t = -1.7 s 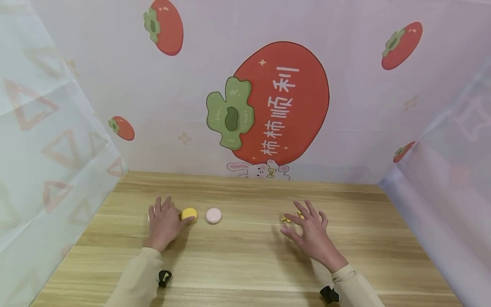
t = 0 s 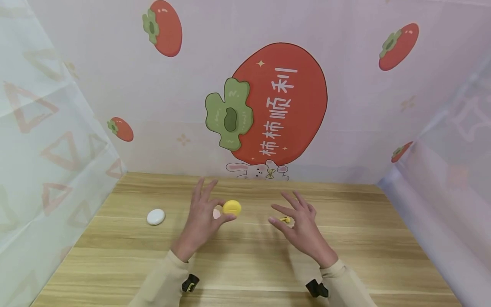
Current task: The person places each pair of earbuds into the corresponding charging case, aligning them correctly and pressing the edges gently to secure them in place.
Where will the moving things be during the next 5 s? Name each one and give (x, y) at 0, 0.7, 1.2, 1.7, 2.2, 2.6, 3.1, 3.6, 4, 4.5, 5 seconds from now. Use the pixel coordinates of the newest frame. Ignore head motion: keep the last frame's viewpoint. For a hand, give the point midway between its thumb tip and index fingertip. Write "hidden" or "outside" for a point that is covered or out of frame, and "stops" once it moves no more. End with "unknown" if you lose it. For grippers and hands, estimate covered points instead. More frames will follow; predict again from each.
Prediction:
yellow charging case: (232, 208) (253, 215) (256, 217) (256, 217) (256, 216) (258, 215) (256, 212) (250, 209) (250, 207) stops
left hand: (230, 215) (251, 220) (256, 222) (254, 223) (254, 221) (256, 220) (253, 219) (248, 217) stops
right hand: (271, 215) (262, 214) (260, 219) (260, 219) (261, 217) (264, 213) (270, 208) (285, 205) (289, 213) (287, 221) (286, 224)

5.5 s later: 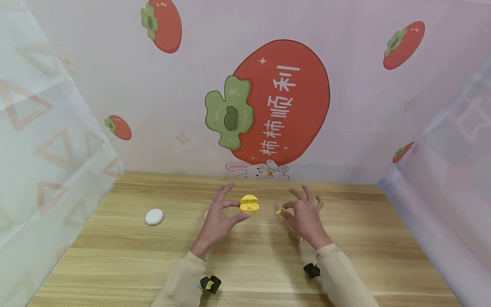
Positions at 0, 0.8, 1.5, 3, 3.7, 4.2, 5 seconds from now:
yellow earbud: (280, 211) (276, 204) (270, 206) (264, 209) (260, 210) (259, 209) hidden
right hand: (282, 213) (278, 206) (274, 210) (265, 214) (264, 213) (264, 213) (271, 209)

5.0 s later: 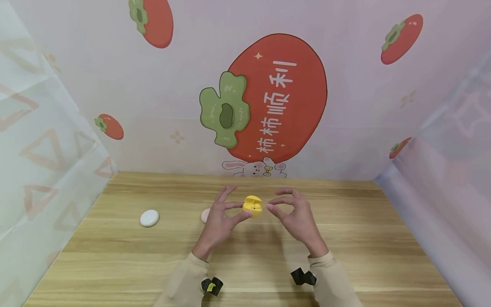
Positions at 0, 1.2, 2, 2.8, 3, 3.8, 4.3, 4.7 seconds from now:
yellow charging case: (252, 206) hidden (249, 201) (243, 199) (244, 199) (249, 201) hidden hidden
yellow earbud: hidden (300, 215) (297, 212) (297, 212) (296, 208) (281, 202) (276, 204) (273, 205)
right hand: (269, 208) (301, 210) (300, 214) (298, 219) (296, 214) (283, 210) (280, 213) (278, 214)

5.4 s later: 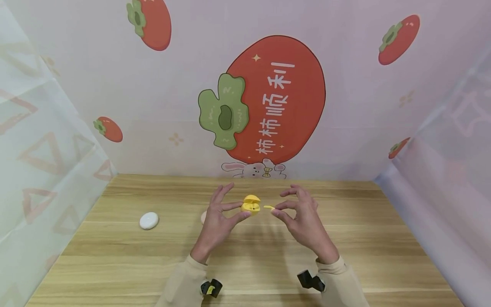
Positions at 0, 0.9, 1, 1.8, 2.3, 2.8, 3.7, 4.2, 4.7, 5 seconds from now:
yellow charging case: (251, 205) (256, 209) stops
yellow earbud: (269, 207) (260, 213) (260, 213) (259, 215) (259, 215) (258, 215) (258, 215) (258, 214) (258, 213) hidden
left hand: (248, 210) (253, 215) (254, 216) stops
right hand: (274, 215) (265, 220) (265, 221) (267, 222) (267, 222) (265, 220) (257, 216) stops

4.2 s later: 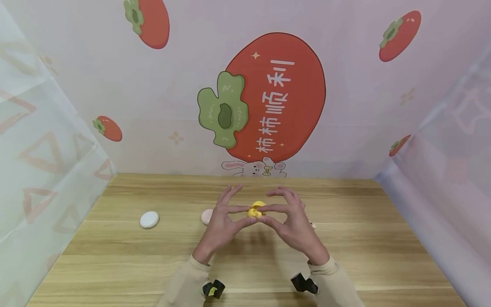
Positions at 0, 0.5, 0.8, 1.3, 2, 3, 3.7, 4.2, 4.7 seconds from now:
yellow charging case: (257, 210) (258, 210) (258, 210) (255, 205) (257, 207) (259, 209) (256, 209) (218, 201) (188, 209)
left hand: (255, 216) (256, 216) (257, 216) (252, 209) (252, 208) (255, 210) (252, 209) (211, 201) (181, 209)
right hand: (259, 218) (260, 215) (260, 215) (274, 202) (267, 196) (261, 204) (261, 203) (268, 204) (274, 209)

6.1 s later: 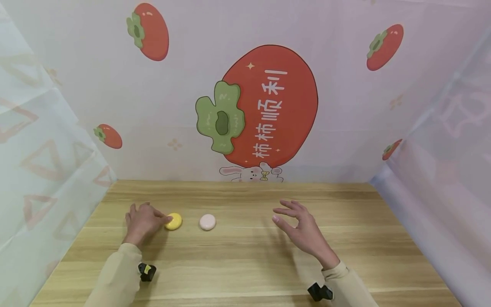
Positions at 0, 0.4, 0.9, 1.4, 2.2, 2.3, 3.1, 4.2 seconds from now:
pink charging case: (207, 222) (207, 222) (207, 222) (207, 222) (209, 222) (210, 221) (229, 211) (246, 209)
left hand: (167, 221) (165, 221) (179, 213) (200, 217) (207, 230) (208, 229) (227, 214) (245, 211)

